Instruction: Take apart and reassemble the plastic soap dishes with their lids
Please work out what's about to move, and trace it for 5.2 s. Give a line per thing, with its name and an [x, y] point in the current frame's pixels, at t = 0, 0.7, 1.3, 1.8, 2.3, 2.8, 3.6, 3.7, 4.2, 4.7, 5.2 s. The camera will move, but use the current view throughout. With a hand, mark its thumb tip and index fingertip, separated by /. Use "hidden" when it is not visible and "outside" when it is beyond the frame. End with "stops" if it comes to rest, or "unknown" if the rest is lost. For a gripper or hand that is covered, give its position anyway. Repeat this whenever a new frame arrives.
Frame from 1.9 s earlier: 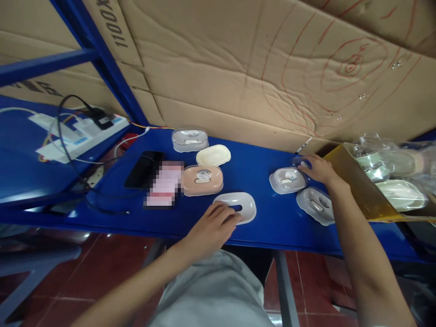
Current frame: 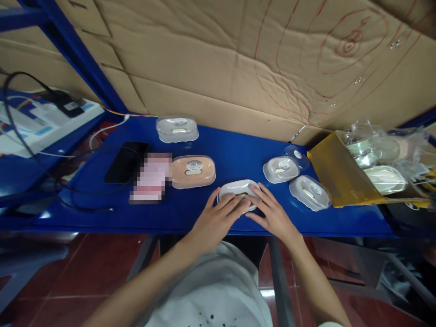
grey slotted soap dish insert: [238, 194] [236, 194] [238, 197] [236, 196] [236, 195] [236, 195] [225, 153] stops
clear lid with sticker: [296, 156] [294, 152] [236, 190] [234, 192] [235, 193] [235, 193] [225, 150] stops
pink slotted soap dish insert: [193, 171] [193, 171] [193, 171] [193, 171] [193, 171] [193, 171] [193, 171] [193, 171] [194, 172] [194, 171] [202, 176]
clear lid with sticker: [193, 168] [193, 168] [193, 168] [193, 168] [193, 168] [193, 168] [193, 168] [193, 168] [194, 168] [194, 168] [203, 172]
grey slotted soap dish insert: [310, 193] [310, 193] [310, 193] [310, 193] [310, 193] [310, 193] [310, 193] [310, 193] [310, 193] [305, 190] [290, 195]
clear lid with sticker: [311, 190] [311, 190] [311, 190] [311, 190] [311, 190] [311, 190] [311, 190] [311, 190] [311, 190] [305, 188] [290, 192]
left hand: [236, 214]/[249, 203] [225, 209]/[232, 202] [222, 208]/[226, 190] [224, 207]/[228, 186] [224, 207]/[230, 186] [225, 207]/[228, 185] [222, 205]/[229, 190] [218, 203]/[227, 191] [194, 185]/[200, 170] [198, 180]/[197, 169] [203, 186]/[206, 174]
right hand: [249, 213]/[244, 196] [288, 157]/[292, 148] [253, 209]/[249, 188] [244, 212]/[238, 191] [245, 211]/[242, 191] [245, 210]/[242, 191] [240, 185]/[233, 175] [236, 188]/[229, 183] [298, 218]/[295, 208] [299, 201]/[309, 187] [289, 208]/[294, 193]

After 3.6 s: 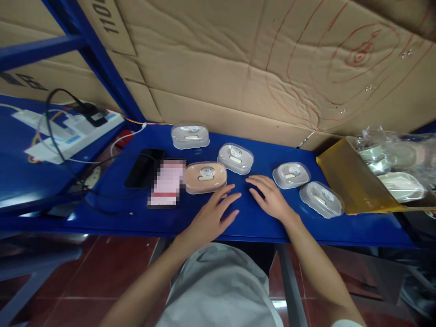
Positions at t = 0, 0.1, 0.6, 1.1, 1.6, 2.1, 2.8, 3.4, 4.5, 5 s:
grey slotted soap dish insert: [236, 159] [236, 159] [236, 159] [236, 159] [236, 159] [236, 159] [236, 162] [239, 164] [246, 160] [246, 160]
clear lid with sticker: [236, 156] [236, 156] [236, 156] [236, 156] [236, 156] [236, 156] [236, 159] [238, 147] [251, 141] [251, 141]
grey slotted soap dish insert: [190, 137] [190, 137] [190, 137] [190, 137] [190, 137] [190, 137] [190, 137] [190, 137] [199, 135] [204, 141]
clear lid with sticker: [190, 134] [190, 134] [190, 134] [190, 134] [190, 134] [190, 134] [190, 134] [190, 134] [199, 132] [204, 138]
pink slotted soap dish insert: [206, 177] [206, 177] [208, 177] [208, 176] [216, 181] [256, 182] [269, 171] [265, 173] [278, 158] [278, 158]
clear lid with sticker: [206, 174] [206, 174] [207, 173] [207, 173] [215, 177] [255, 178] [268, 169] [266, 157] hidden hidden
grey slotted soap dish insert: [322, 200] [322, 200] [322, 200] [317, 197] [302, 201] [287, 173] [308, 174] [308, 174] [307, 175] [306, 185]
clear lid with sticker: [322, 197] [322, 197] [322, 197] [317, 194] [302, 198] [288, 170] [309, 171] [309, 171] [302, 171] [297, 178]
grey soap dish with clear lid: [292, 174] [292, 174] [292, 174] [292, 174] [292, 174] [292, 174] [292, 174] [292, 174] [292, 174] [294, 150]
left hand: [235, 210]/[242, 196] [232, 208]/[240, 196] [208, 190]/[215, 176] [212, 185]/[211, 175] [216, 191]/[219, 180] [243, 196]/[258, 185] [234, 171]/[232, 160] [236, 166]/[235, 156] [204, 143]/[206, 129] [210, 143]/[205, 131]
right hand: [252, 190]/[245, 180] [248, 193]/[241, 188] [311, 225]/[307, 214] [310, 208]/[320, 193] [301, 215]/[306, 199] [289, 177]/[283, 166] [269, 177]/[266, 168] [256, 182]/[256, 172] [297, 174]/[298, 161] [300, 159]/[294, 148]

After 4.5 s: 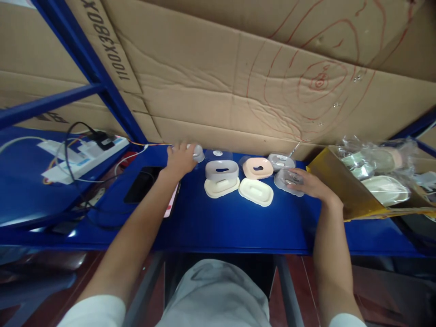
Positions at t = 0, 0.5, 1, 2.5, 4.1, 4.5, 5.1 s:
grey slotted soap dish insert: [221, 169] [221, 169] [221, 169] [221, 169] [248, 176] stops
grey slotted soap dish insert: [193, 153] [198, 158] [201, 163] [205, 160] [203, 163] [206, 159] [202, 158]
clear lid with sticker: [193, 151] [198, 155] [202, 160] [192, 153] [180, 153] stops
grey slotted soap dish insert: [290, 183] [286, 192] [286, 192] [286, 192] [288, 165] stops
clear lid with sticker: [290, 180] [314, 196] stops
grey soap dish with clear lid: [281, 162] [279, 161] [282, 166] [286, 169] hidden [292, 175] [292, 175]
left hand: [196, 160]/[198, 147] [203, 160]/[198, 149] [203, 153]/[200, 148] [209, 163]/[208, 161] [239, 186]/[243, 176] [207, 165]/[206, 159] [203, 165]/[205, 158]
right hand: [286, 183]/[286, 171] [287, 169]/[281, 159] [283, 168]/[282, 162] [283, 170]/[282, 169] [284, 173]/[277, 164] [266, 191]/[243, 173] unknown

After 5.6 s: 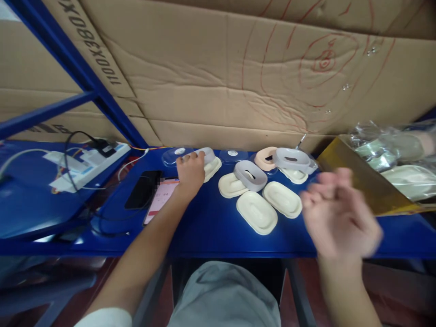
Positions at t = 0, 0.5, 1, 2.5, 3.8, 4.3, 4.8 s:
grey slotted soap dish insert: [250, 174] [250, 174] [250, 174] [235, 192] [233, 192] [231, 196] [230, 197]
cream soap dish base: [232, 185] [232, 185] [222, 191] hidden hidden hidden hidden
clear lid with sticker: [233, 156] [233, 156] [233, 156] [233, 156] [246, 174] [230, 192] [230, 193]
left hand: [199, 164]/[203, 157] [244, 218]/[248, 201] [222, 209]/[236, 202] [222, 206]/[232, 197] [221, 204]/[230, 187] [224, 206]/[228, 180] [225, 206]/[226, 178]
right hand: [328, 185]/[305, 177] [264, 190]/[262, 184] [257, 204]/[255, 196] [244, 207]/[238, 204] [245, 190]/[239, 169] [235, 208]/[225, 188] [233, 210]/[225, 190]

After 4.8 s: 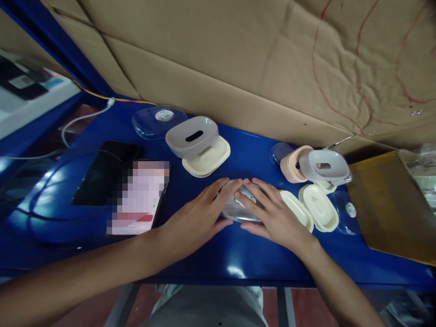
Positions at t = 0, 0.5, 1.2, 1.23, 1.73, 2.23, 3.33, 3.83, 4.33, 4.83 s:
grey slotted soap dish insert: [240, 205] [257, 172] [256, 165] stops
clear lid with sticker: [240, 201] [257, 169] [256, 162] stops
grey slotted soap dish insert: [192, 136] [196, 135] [211, 155] [212, 156] [229, 210] [235, 218] [239, 219] [231, 199] [212, 169] [212, 169]
clear lid with sticker: [158, 122] [158, 122] [158, 122] [158, 122] [158, 122] [195, 148] [239, 214] [231, 194] [213, 166] [213, 166]
cream soap dish base: [207, 157] [207, 157] [218, 167] [219, 168] hidden hidden hidden hidden hidden hidden
pink slotted soap dish insert: [296, 163] [296, 163] [296, 163] [296, 163] [296, 163] [296, 163] [296, 163] [296, 163] [296, 163] [293, 184]
cream soap dish base: [296, 212] [296, 212] [296, 212] [296, 212] [296, 212] [296, 212] [296, 212] [295, 198] [261, 210] [253, 210]
left hand: [230, 217]/[241, 183] [200, 153]/[199, 129] [215, 176]/[217, 157] [216, 177]/[218, 159] [214, 197]/[223, 181] [197, 160]/[197, 136] [227, 236]/[242, 204] [219, 209]/[229, 182] [249, 230]/[258, 224] [242, 225]/[259, 205]
right hand: [241, 223]/[234, 196] [269, 197]/[254, 188] [257, 210]/[248, 203] [256, 211]/[247, 204] [249, 223]/[240, 210] [254, 225]/[248, 210] [244, 233]/[236, 210] [264, 218]/[261, 198] [298, 200]/[283, 193] [289, 193]/[285, 178]

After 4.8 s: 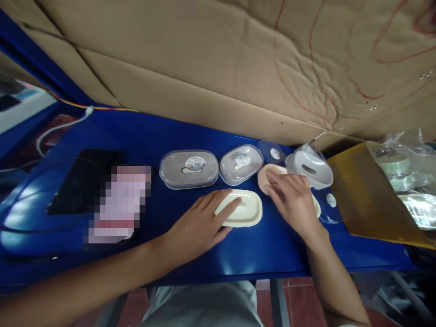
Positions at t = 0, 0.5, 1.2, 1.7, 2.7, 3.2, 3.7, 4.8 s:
pink slotted soap dish insert: [274, 179] [246, 197] [237, 207] [235, 206] [234, 211] [233, 199] [226, 185] [223, 171]
clear lid with sticker: [272, 152] [272, 152] [272, 152] [273, 166] [233, 207] [234, 196] [228, 183] [224, 168]
cream soap dish base: [239, 208] [226, 216] hidden hidden hidden hidden hidden hidden
grey slotted soap dish insert: [311, 170] [311, 170] [311, 170] [311, 170] [311, 170] [311, 170] [318, 201] [273, 189]
cream soap dish base: [313, 205] [313, 205] [313, 205] [313, 205] [313, 205] [299, 198] [287, 193] [252, 221]
left hand: [227, 222]/[241, 201] [231, 221]/[238, 185] [218, 222]/[231, 207] [220, 223]/[233, 199] [224, 229]/[237, 185] [220, 213]/[232, 182] [219, 221]/[242, 219] [233, 232]/[244, 229]
right hand: [268, 187]/[264, 173] [243, 222]/[221, 221] [279, 173]/[277, 161] [257, 181]/[272, 159] [244, 230]/[229, 209] [261, 209]/[259, 180] [281, 204]/[274, 193] [273, 208]/[273, 182]

